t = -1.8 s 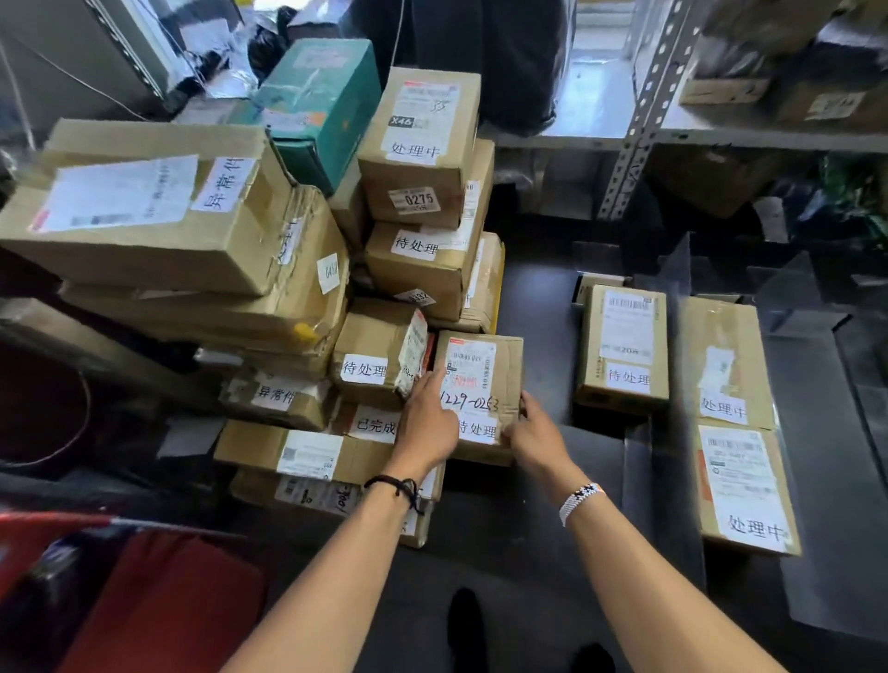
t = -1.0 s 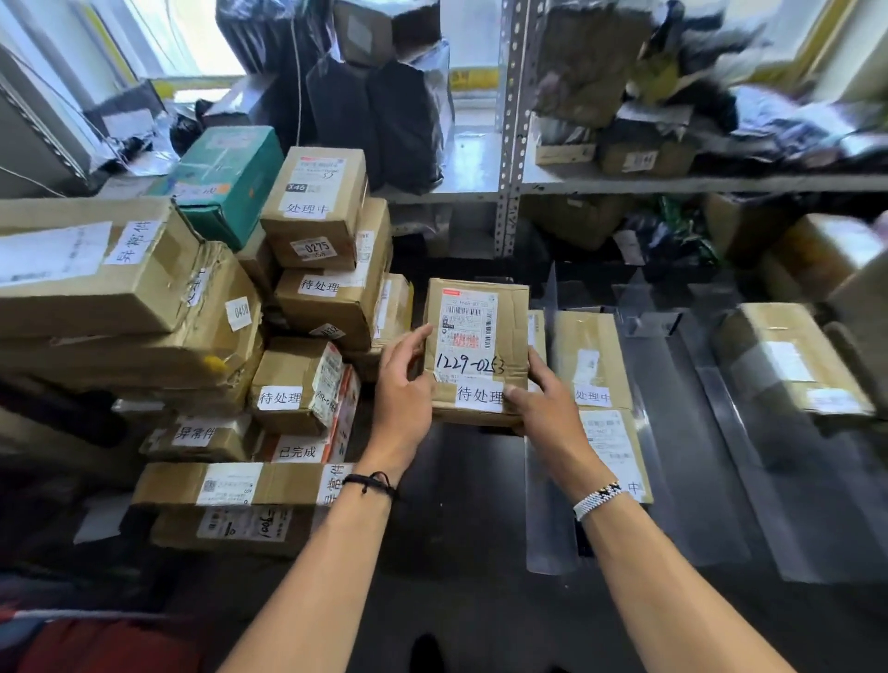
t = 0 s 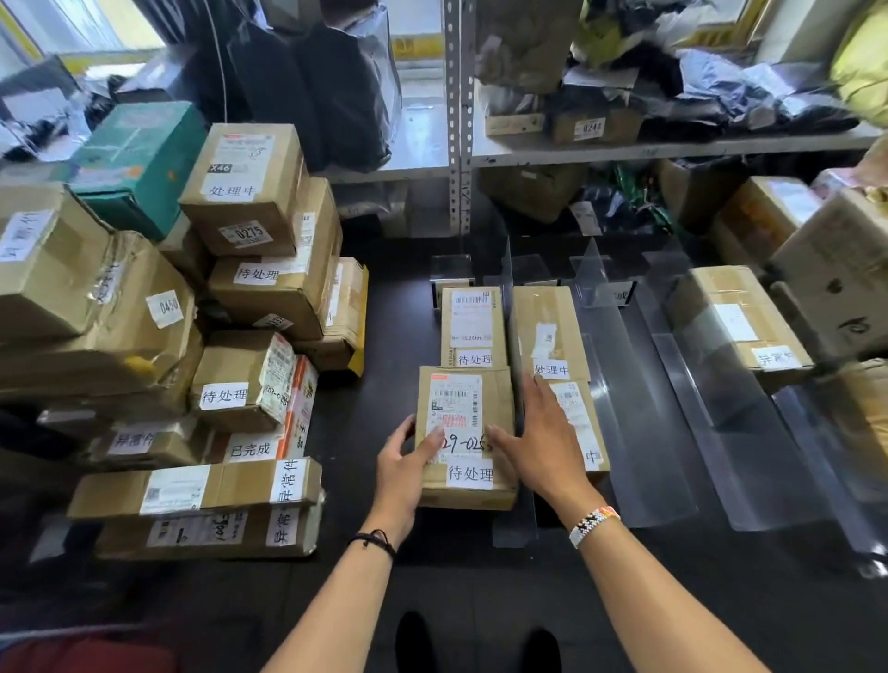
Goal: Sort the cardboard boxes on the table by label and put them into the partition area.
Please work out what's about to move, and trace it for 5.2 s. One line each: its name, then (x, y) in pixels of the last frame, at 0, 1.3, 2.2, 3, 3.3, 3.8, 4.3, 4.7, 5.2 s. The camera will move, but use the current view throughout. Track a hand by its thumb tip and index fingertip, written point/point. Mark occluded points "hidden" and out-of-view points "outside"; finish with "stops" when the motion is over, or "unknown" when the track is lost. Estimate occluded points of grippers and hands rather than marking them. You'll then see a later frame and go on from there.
long thin cardboard box labeled 异常件: (194, 488) (194, 488) (151, 483) outside (190, 165) (810, 221) outside outside (870, 473)
left hand: (447, 432)/(426, 416) (358, 376)/(347, 365) (156, 474)/(93, 454) outside outside (822, 153)/(757, 110) outside/(832, 267) (801, 397)/(772, 393) (792, 423)/(810, 437)
right hand: (484, 426)/(521, 367) (355, 451)/(363, 396) (253, 517)/(250, 452) outside (215, 230)/(233, 105) (820, 264)/(848, 192) (838, 363)/outside (856, 453)/outside (833, 484)/(855, 410)

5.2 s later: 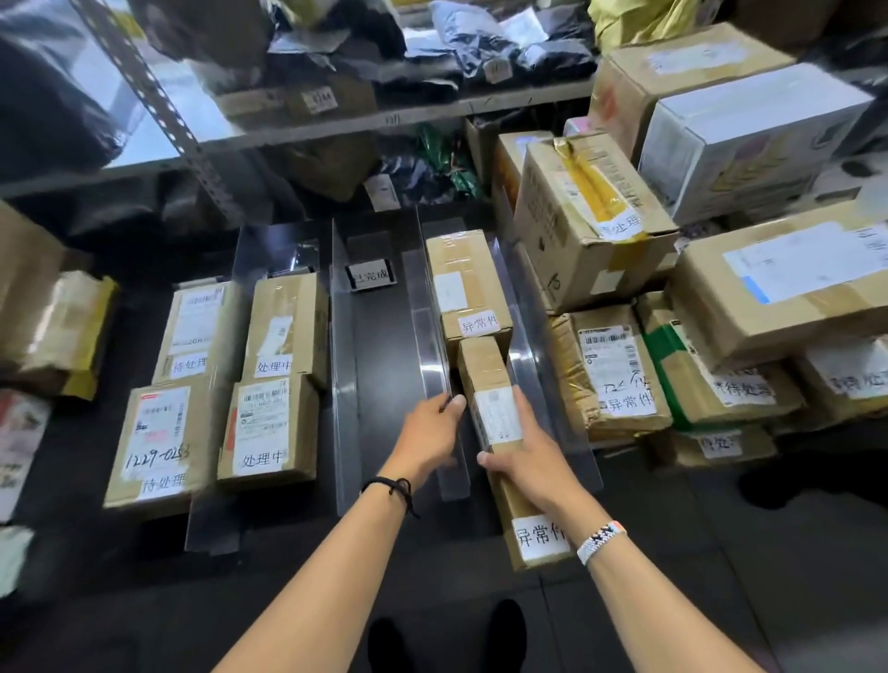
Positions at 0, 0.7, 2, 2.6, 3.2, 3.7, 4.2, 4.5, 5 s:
long thin cardboard box labeled 异常件: (505, 437) (474, 445) hidden hidden hidden hidden hidden hidden (467, 453)
long taped cardboard box with handwritten number, labeled 异常件: outside outside outside outside outside outside outside outside (41, 5)
left hand: (460, 395)/(471, 407) (453, 398)/(466, 391) outside outside outside unknown
right hand: (476, 453)/(496, 377) (474, 424)/(472, 401) outside outside outside outside outside outside (64, 164)/(164, 24)

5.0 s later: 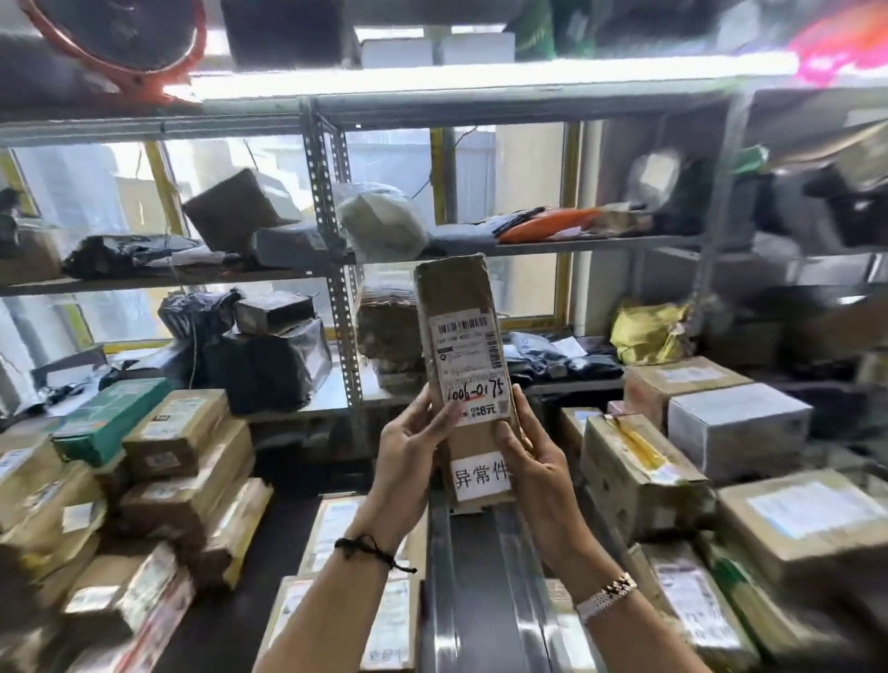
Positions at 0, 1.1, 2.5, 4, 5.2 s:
long taped cardboard box with handwritten number, labeled 异常件: (468, 379) (682, 556) (652, 643) hidden hidden
wide cardboard box labeled 异常件: (17, 469) (17, 469) (17, 469) (17, 469) (37, 409)
left hand: (469, 407)/(461, 389) (627, 573)/(629, 571) (582, 627)/(586, 628) (59, 526)/(59, 521) outside
right hand: (498, 429)/(515, 389) (645, 621)/(667, 547) (619, 666)/(623, 629) (97, 534)/(131, 476) (69, 420)/(99, 403)

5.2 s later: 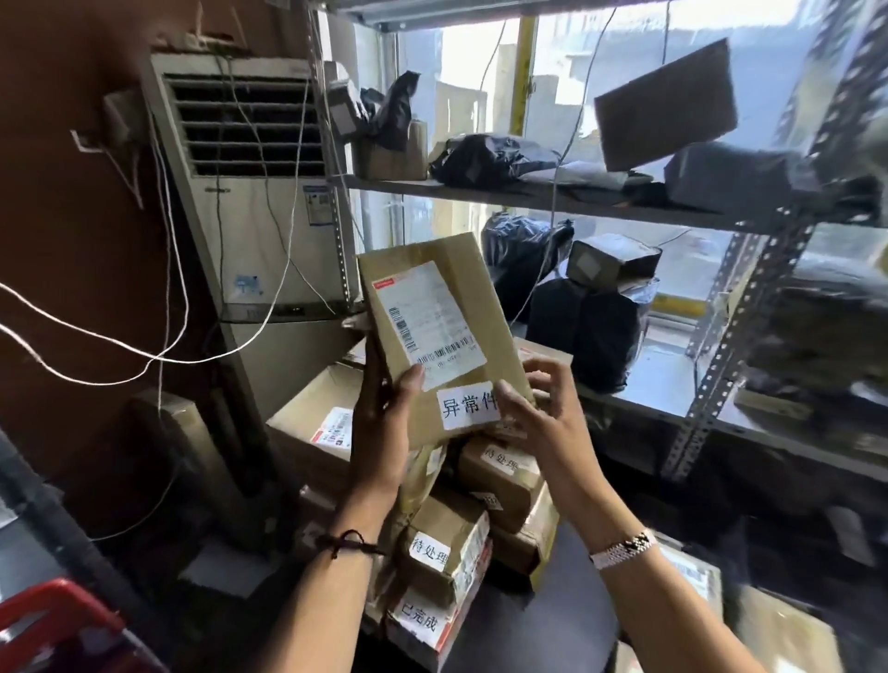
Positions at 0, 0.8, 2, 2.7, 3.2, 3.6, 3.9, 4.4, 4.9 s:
wide cardboard box labeled 异常件: (444, 337) outside outside outside outside outside outside outside outside
left hand: (427, 372)/(406, 341) (816, 663)/(744, 564) outside outside outside outside outside outside (531, 554)/(522, 533)
right hand: (503, 382)/(525, 363) outside outside outside outside outside outside outside (521, 563)/(534, 515)

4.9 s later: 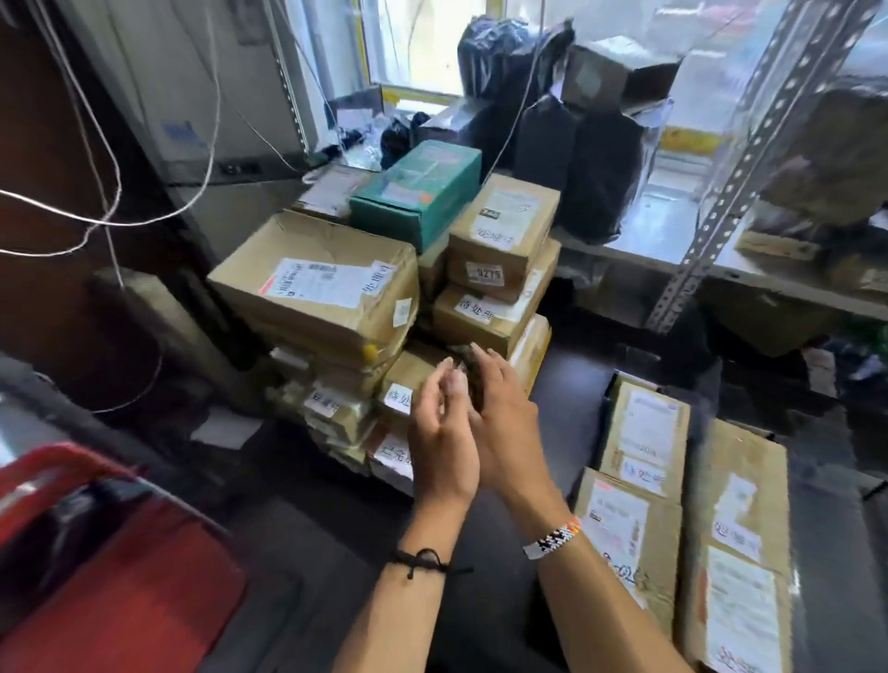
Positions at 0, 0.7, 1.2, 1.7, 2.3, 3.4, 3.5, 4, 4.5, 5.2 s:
large creased cardboard box labeled 处理中: (319, 284) (317, 289) (381, 239) (604, 293) (850, 388) (798, 449) (782, 450) (784, 448) (823, 462) (787, 454)
left hand: (465, 376)/(462, 362) (321, 300)/(319, 320) (340, 294)/(339, 274) (564, 349)/(554, 322) (789, 393)/(787, 401) (752, 422)/(756, 438) (730, 431)/(740, 453) (721, 434)/(733, 444) (710, 399)/(719, 416) (485, 272)/(461, 256)
right hand: (460, 388)/(476, 345) (338, 297)/(374, 317) (484, 287)/(510, 259) (731, 384)/(694, 349) outside outside/(868, 495) (879, 498)/(848, 490) (875, 499)/(842, 485) outside (538, 303)/(555, 289)

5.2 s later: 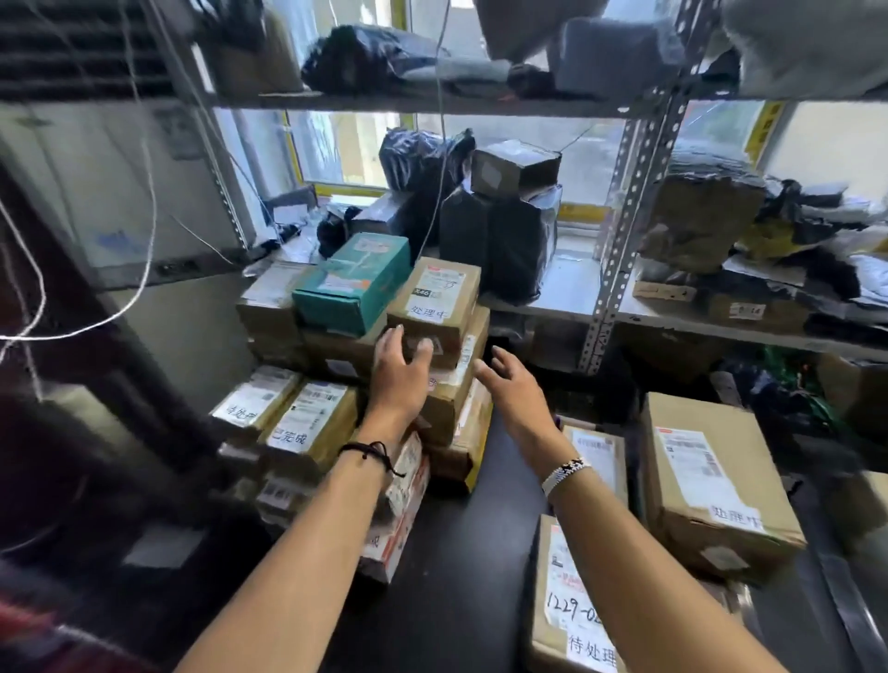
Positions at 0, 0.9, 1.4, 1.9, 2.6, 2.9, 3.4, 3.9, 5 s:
small cardboard box marked X46: (434, 305) (481, 276) (691, 351) (752, 519) (734, 595) (704, 607) (712, 606) stops
oblong cardboard box labeled 待处理: (455, 368) (455, 368) (455, 368) (455, 368) (455, 368) (455, 368) (455, 368) (447, 349) (536, 373)
left hand: (425, 342)/(402, 330) (435, 274)/(432, 276) (656, 334)/(635, 318) (731, 426)/(703, 433) (680, 488)/(667, 508) (680, 513)/(658, 524) (671, 508)/(638, 496) (438, 377)/(421, 379) (513, 405)/(508, 419)
right hand: (475, 364)/(489, 349) (503, 311)/(505, 290) (708, 361)/(743, 339) (811, 473)/(821, 440) (773, 520)/(776, 495) (745, 548)/(760, 516) (732, 534)/(778, 502) (502, 429)/(528, 399) (546, 402)/(555, 375)

